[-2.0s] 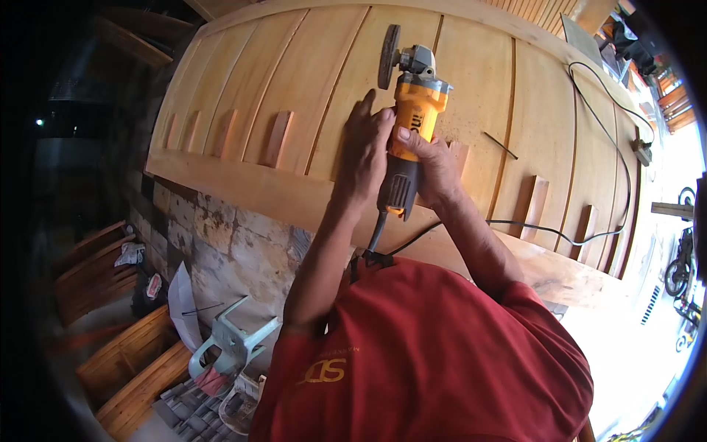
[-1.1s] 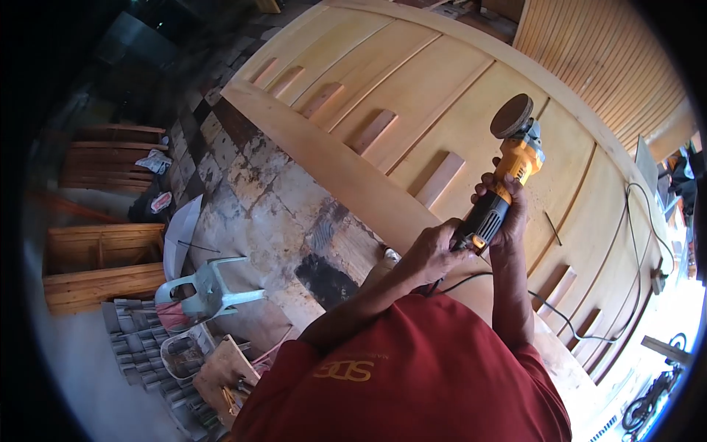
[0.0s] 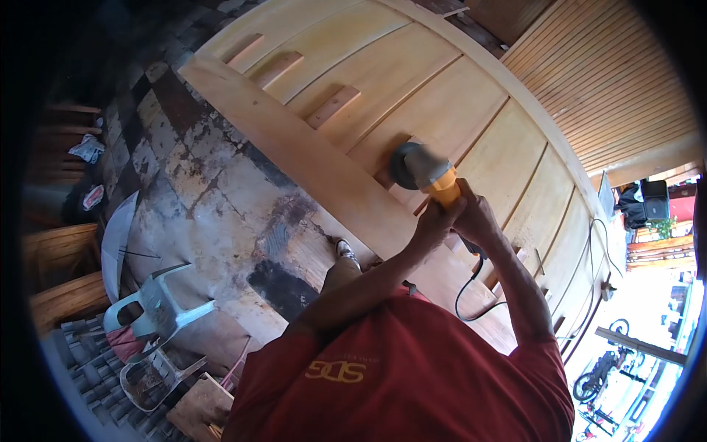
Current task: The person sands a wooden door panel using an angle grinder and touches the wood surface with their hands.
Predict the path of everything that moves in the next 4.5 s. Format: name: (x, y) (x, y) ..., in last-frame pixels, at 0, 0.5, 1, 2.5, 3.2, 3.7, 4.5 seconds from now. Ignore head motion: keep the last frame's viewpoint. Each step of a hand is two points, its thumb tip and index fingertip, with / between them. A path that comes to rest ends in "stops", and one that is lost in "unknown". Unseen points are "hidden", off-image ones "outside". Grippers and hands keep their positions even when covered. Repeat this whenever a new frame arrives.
orange and black corded angle grinder: (442, 187) (453, 162) (455, 161) (458, 172) (459, 159) (448, 186) (457, 163)
left hand: (462, 199)/(454, 193) (470, 171)/(464, 177) (469, 171)/(464, 175) (475, 183)/(470, 182) (474, 169)/(474, 172) (466, 195)/(457, 192) (473, 169)/(466, 179)
right hand: (440, 209)/(452, 187) (451, 181)/(462, 160) (453, 180)/(464, 164) (458, 194)/(467, 171) (457, 187)/(468, 159) (452, 203)/(458, 181) (455, 186)/(465, 159)

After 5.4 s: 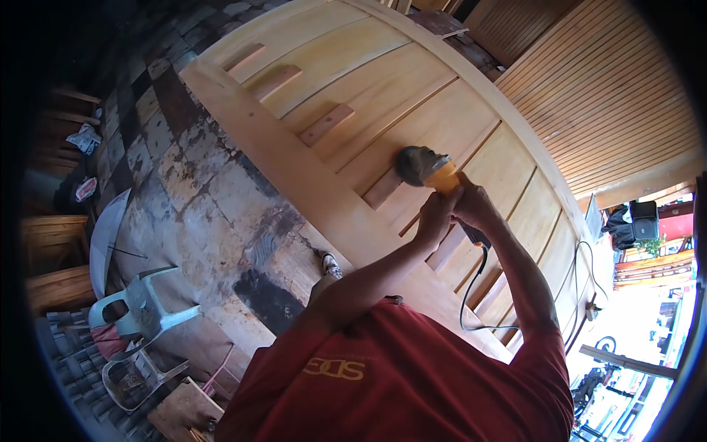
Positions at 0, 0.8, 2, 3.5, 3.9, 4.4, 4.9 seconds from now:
orange and black corded angle grinder: (442, 179) (446, 180) (448, 193) (474, 201) (479, 238) (430, 200) (431, 183)
left hand: (458, 186)/(455, 199) (462, 190)/(460, 200) (463, 204)/(457, 210) (487, 218)/(481, 219) (492, 259)/(483, 253) (448, 207)/(447, 207) (450, 189)/(448, 193)
right hand: (440, 203)/(449, 180) (444, 204)/(454, 185) (445, 218)/(455, 194) (467, 221)/(479, 204) (466, 264)/(484, 241) (431, 225)/(441, 196) (435, 209)/(442, 182)

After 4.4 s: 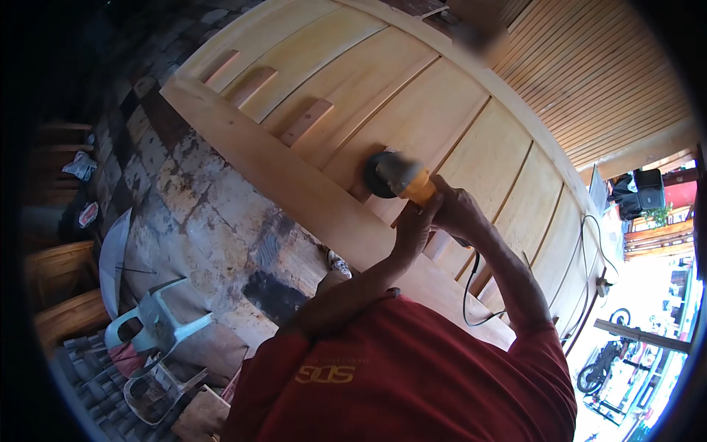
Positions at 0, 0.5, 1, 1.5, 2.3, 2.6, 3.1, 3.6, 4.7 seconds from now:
orange and black corded angle grinder: (418, 188) (418, 169) (415, 191) (487, 240) (492, 226) (484, 240) (478, 247) (467, 224) (331, 141)
left hand: (437, 194)/(438, 193) (437, 175)/(438, 178) (436, 197)/(437, 197) (504, 254)/(497, 257) (505, 237)/(499, 243) (499, 252)/(491, 255) (493, 259)/(487, 262) (486, 246)/(475, 240) (340, 147)/(350, 158)
right hand: (422, 215)/(430, 183) (424, 197)/(430, 167) (418, 219)/(427, 186) (481, 263)/(495, 242) (485, 252)/(498, 230) (480, 263)/(493, 239) (477, 270)/(489, 243) (462, 248)/(475, 225) (331, 163)/(344, 135)

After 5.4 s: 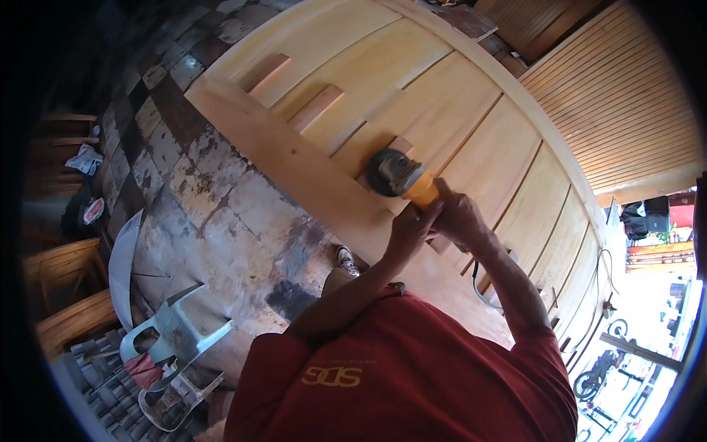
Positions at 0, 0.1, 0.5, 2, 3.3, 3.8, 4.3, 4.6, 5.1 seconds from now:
orange and black corded angle grinder: (420, 189) (408, 200) (440, 162) (443, 154) (439, 161) (439, 151) (437, 162) (435, 160) (425, 171)
left hand: (436, 205)/(432, 211) (428, 213)/(423, 218) (457, 174)/(454, 185) (456, 166)/(454, 178) (454, 172)/(451, 185) (454, 161)/(454, 175) (455, 170)/(453, 184) (451, 171)/(450, 187) (440, 181)/(442, 192)
right hand: (422, 214)/(432, 186) (415, 223)/(422, 192) (434, 183)/(450, 164) (437, 178)/(451, 160) (435, 182)/(448, 163) (435, 174)/(449, 155) (437, 184)/(449, 161) (431, 185)/(444, 163) (425, 195)/(439, 172)

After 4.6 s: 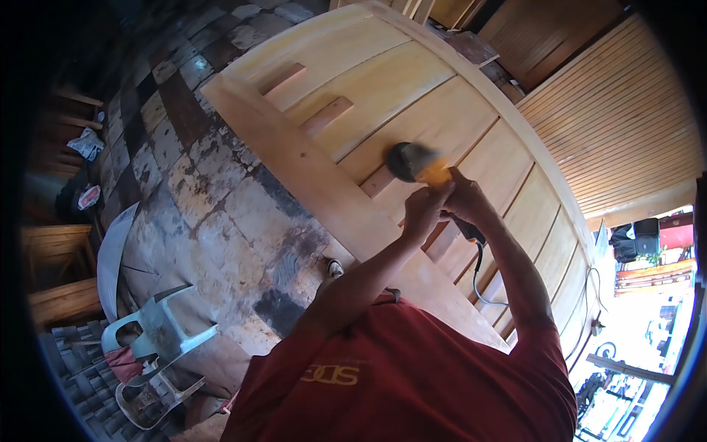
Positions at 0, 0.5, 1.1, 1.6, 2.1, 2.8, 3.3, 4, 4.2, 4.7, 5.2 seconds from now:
orange and black corded angle grinder: (434, 172) (425, 182) (430, 163) (415, 176) (424, 184) (412, 202) (412, 200) (429, 181) (413, 195) (418, 234) (455, 267)
left hand: (449, 183)/(447, 198) (439, 191)/(439, 203) (445, 169)/(445, 187) (429, 185)/(430, 202) (439, 193)/(438, 207) (428, 215)/(427, 226) (429, 212)/(427, 225) (444, 192)/(442, 206) (431, 207)/(430, 220) (434, 246)/(434, 257) (464, 292)/(455, 296)
right hand: (430, 194)/(443, 176) (424, 204)/(438, 184) (428, 187)/(442, 168) (410, 201)/(427, 179) (424, 204)/(437, 185) (411, 225)/(424, 199) (412, 225)/(425, 200) (427, 205)/(440, 184) (417, 223)/(425, 195) (420, 261)/(429, 231) (439, 297)/(461, 268)

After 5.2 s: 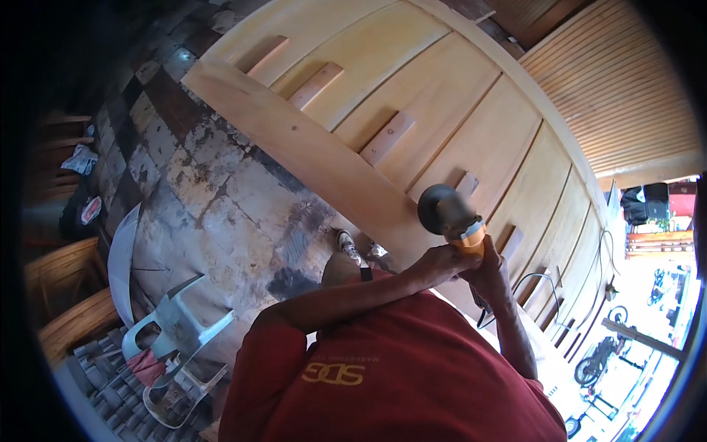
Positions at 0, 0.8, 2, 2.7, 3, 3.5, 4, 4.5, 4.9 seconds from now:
orange and black corded angle grinder: (467, 233) (480, 231) (322, 105) (346, 82) (360, 76) (355, 86) (352, 78) (361, 73) (351, 71)
left hand: (478, 260)/(469, 263) (494, 255)/(478, 244) (335, 107)/(344, 121) (360, 84)/(365, 96) (372, 77)/(378, 95) (372, 88)/(375, 105) (371, 81)/(373, 94) (375, 71)/(380, 91) (370, 75)/(370, 91)
right hand: (452, 266)/(474, 233) (464, 262)/(485, 234) (320, 134)/(337, 96) (343, 105)/(359, 74) (352, 100)/(372, 71) (350, 112)/(366, 80) (352, 104)/(367, 73) (356, 100)/(376, 70) (348, 96)/(365, 68)

